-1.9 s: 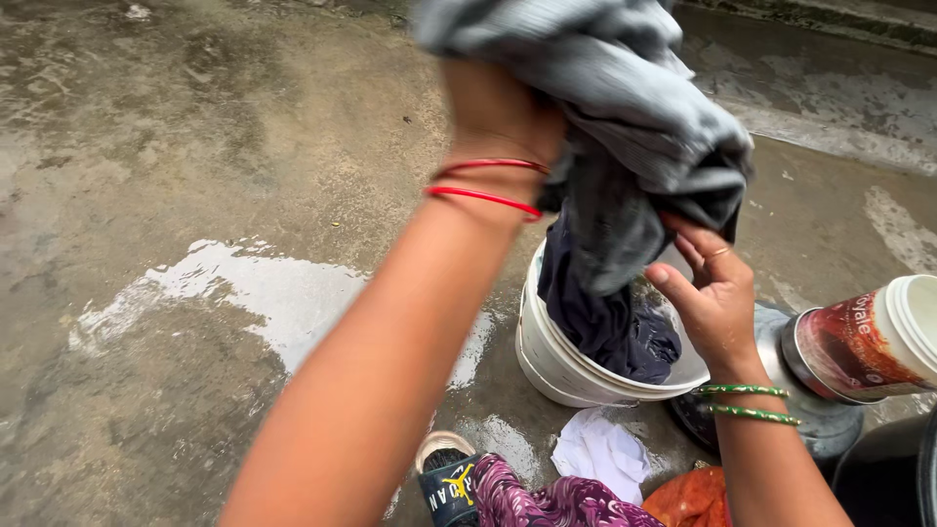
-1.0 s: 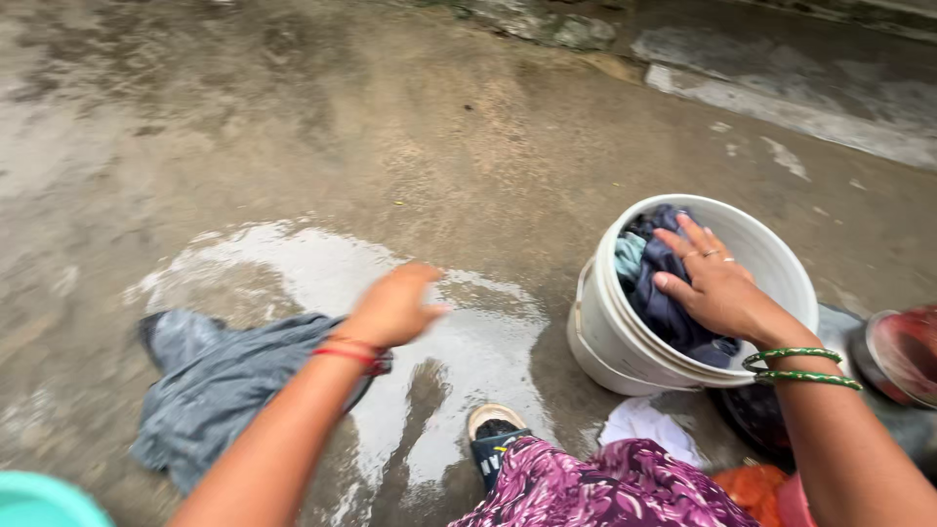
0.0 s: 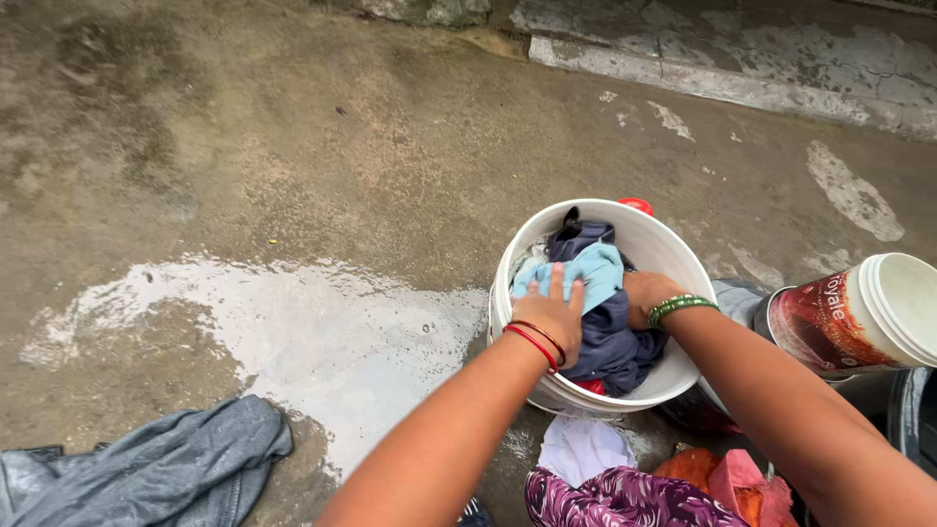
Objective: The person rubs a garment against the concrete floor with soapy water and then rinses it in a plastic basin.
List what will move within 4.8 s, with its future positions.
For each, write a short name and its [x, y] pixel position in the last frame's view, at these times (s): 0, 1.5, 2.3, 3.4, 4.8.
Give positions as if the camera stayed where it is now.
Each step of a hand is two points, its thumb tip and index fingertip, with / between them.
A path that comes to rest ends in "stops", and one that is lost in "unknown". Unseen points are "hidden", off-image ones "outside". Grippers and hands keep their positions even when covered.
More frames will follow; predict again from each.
grey denim garment: [161, 471] [161, 471] [164, 452] [148, 472] [181, 487]
dark navy garment: [608, 322] [617, 283] hidden hidden hidden
light blue cloth: [578, 275] [570, 248] hidden hidden hidden
left hand: [561, 350]/[581, 283] [433, 379]/[417, 333] [176, 499]/[98, 453] outside/[146, 514] outside
right hand: [626, 318]/[627, 301] [608, 281]/[619, 264] [285, 429]/[260, 347] [178, 434]/[117, 408] [213, 457]/[184, 451]

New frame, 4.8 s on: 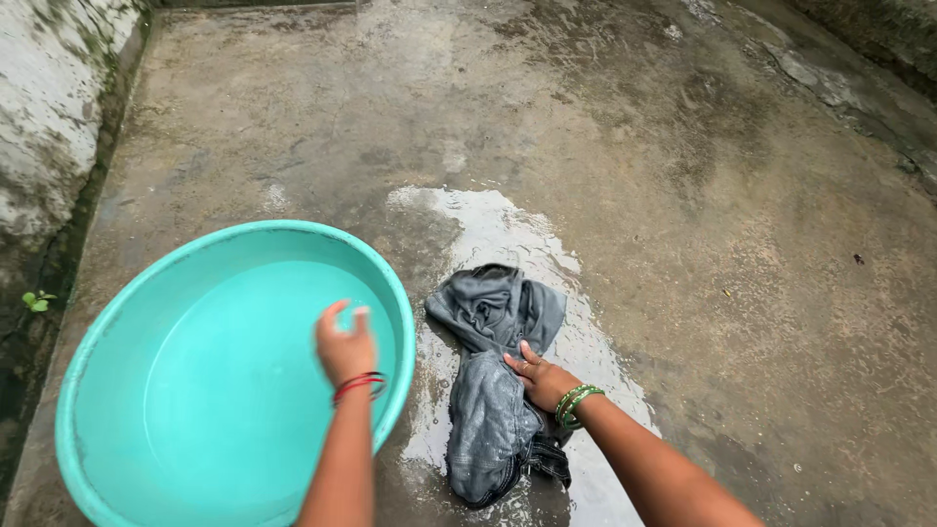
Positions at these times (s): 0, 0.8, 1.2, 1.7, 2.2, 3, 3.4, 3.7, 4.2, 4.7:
grey denim garment: [495, 373] [494, 394] [501, 358] [498, 380] [501, 376] [497, 403] [502, 415] [504, 406] [508, 405] [507, 413]
left hand: [357, 319]/[340, 314] [498, 262]/[490, 270] [504, 314]/[496, 329] [484, 326]/[477, 326] [491, 333]/[483, 332] [477, 301]/[460, 313] [492, 337]/[488, 339] [500, 352]/[494, 356] [502, 356]/[493, 358] [497, 342]/[488, 351]
right hand: [518, 377]/[505, 352] [516, 295]/[510, 298] [519, 328]/[518, 323] [505, 348]/[507, 342] [501, 332]/[506, 321] [489, 302]/[494, 308] [505, 325]/[507, 323] [511, 356]/[509, 352] [510, 352]/[512, 344] [507, 348]/[510, 341]

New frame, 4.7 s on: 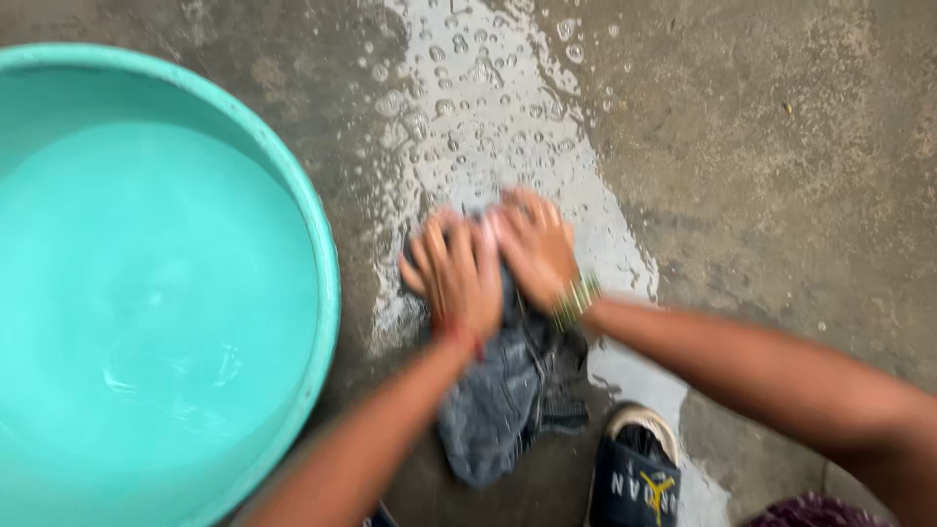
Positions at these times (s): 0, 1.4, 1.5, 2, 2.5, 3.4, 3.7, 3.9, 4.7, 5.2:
grey denim garment: [501, 348] [514, 269] [517, 269] [519, 266] [551, 235] [531, 242] [532, 237] [529, 182] [537, 211] [533, 220]
left hand: [488, 237]/[474, 244] [519, 206]/[489, 197] [484, 177]/[452, 163] [535, 217]/[505, 210] [553, 247]/[532, 213] [535, 224]/[496, 209] [549, 167]/[525, 174] [551, 194]/[516, 200] [491, 222]/[463, 205] [196, 233]/[190, 243]
right hand: [502, 241]/[505, 225] [547, 191]/[550, 171] [577, 176]/[582, 153] [543, 218]/[543, 185] [593, 231]/[566, 185] [561, 218]/[560, 196] [573, 184]/[560, 158] [571, 203]/[569, 173] [608, 174]/[621, 116] [585, 230]/[597, 216]

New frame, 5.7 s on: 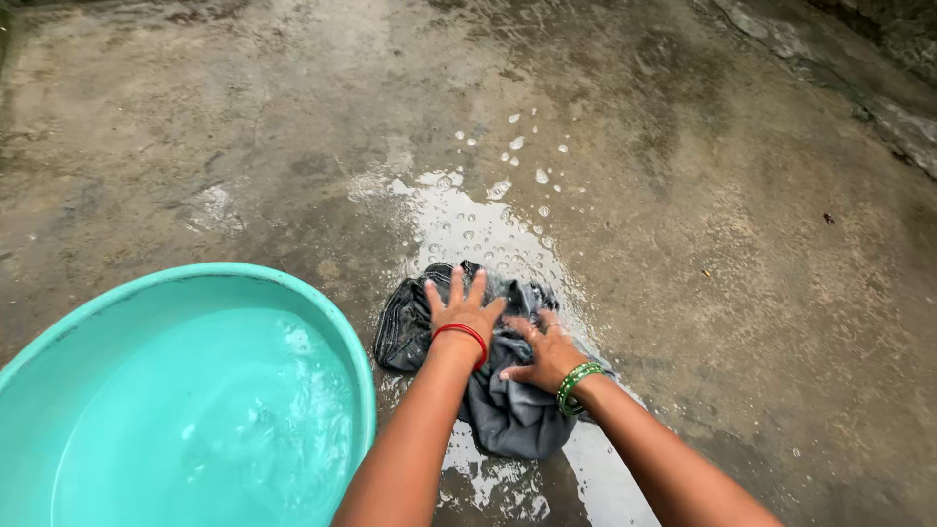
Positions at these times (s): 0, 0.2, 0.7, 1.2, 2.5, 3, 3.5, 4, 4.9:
grey denim garment: [490, 359] [488, 374] [485, 366] [504, 372] [496, 386] [492, 373] [482, 373] [487, 359] [501, 350]
left hand: [492, 328]/[506, 309] [451, 364]/[461, 330] [494, 415]/[462, 433] [522, 314]/[509, 316] [493, 316]/[479, 334] [486, 302]/[478, 299] [482, 329]/[466, 338] [486, 309]/[468, 299] [490, 307]/[471, 302]
right hand: [513, 370]/[516, 329] [533, 339]/[542, 330] [514, 346]/[512, 323] [537, 340]/[527, 334] [506, 327]/[511, 328] [495, 315]/[498, 292] [516, 348]/[509, 324] [520, 321]/[520, 294] [514, 316]/[507, 282]

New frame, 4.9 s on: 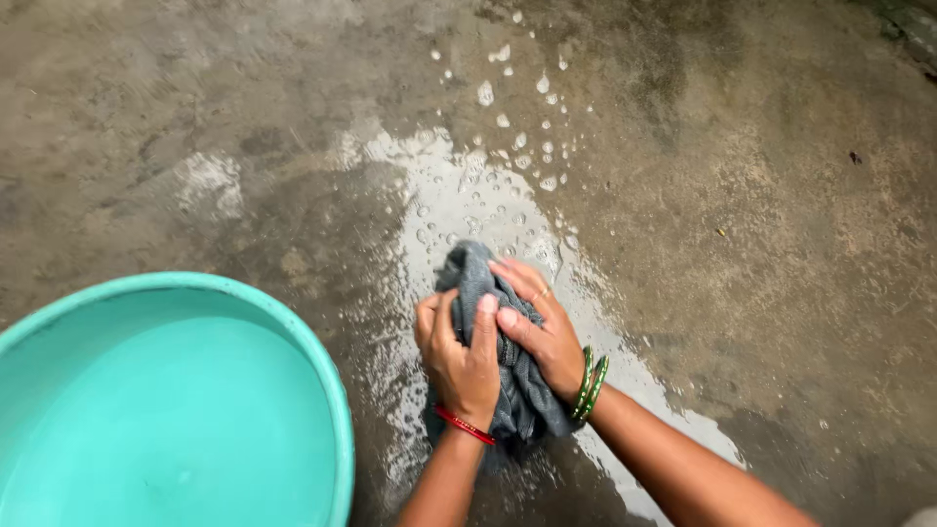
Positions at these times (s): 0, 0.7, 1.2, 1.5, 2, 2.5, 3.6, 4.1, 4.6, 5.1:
grey denim garment: [498, 351] [481, 350] [475, 371] [483, 356] [462, 335] [459, 354] [466, 342] [458, 344] stops
left hand: [483, 304]/[462, 295] [475, 301]/[452, 294] [421, 340]/[394, 333] [500, 299]/[474, 282] [467, 312]/[447, 287] [463, 309]/[438, 274] [464, 321]/[433, 286] [457, 313]/[431, 281] stops
right hand: [511, 314]/[502, 271] [508, 315]/[502, 278] [536, 309]/[531, 291] [510, 311]/[506, 285] [483, 302]/[482, 275] [479, 303]/[477, 273] [475, 319]/[475, 288] [461, 294]/[466, 269] [450, 299]/[452, 264] [456, 299]/[456, 265]

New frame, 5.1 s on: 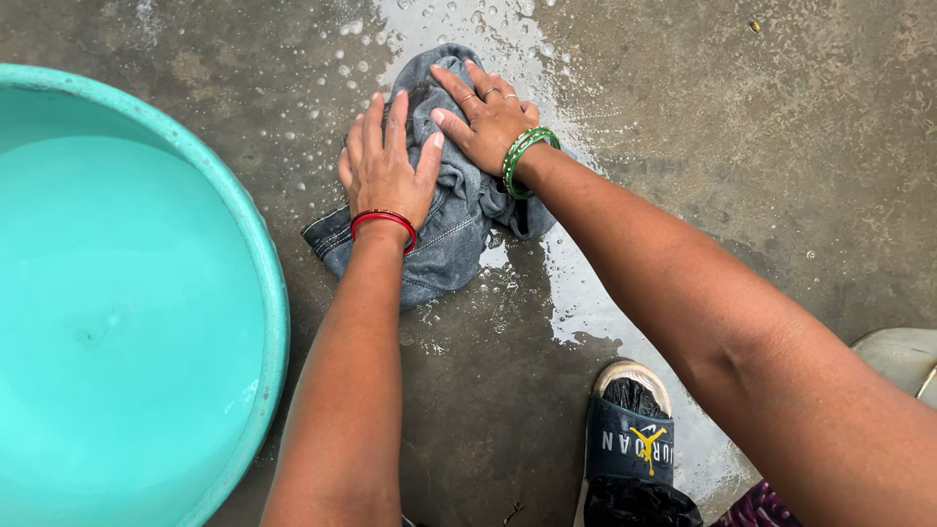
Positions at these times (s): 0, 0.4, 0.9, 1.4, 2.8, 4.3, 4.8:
grey denim garment: [436, 183] [445, 191] [485, 138] [455, 179] [473, 180] [469, 195] [469, 152]
left hand: [438, 142]/[400, 94] [358, 131]/[346, 110] [509, 171]/[457, 130] [467, 186]/[466, 138] [387, 152]/[394, 192] [423, 128]/[384, 136] [461, 141]/[448, 143]
right hand: [434, 121]/[435, 71] [516, 113]/[515, 77] [520, 175]/[533, 85] [520, 167]/[521, 140] [440, 232]/[429, 126] [524, 117]/[532, 92] [512, 143]/[513, 121]

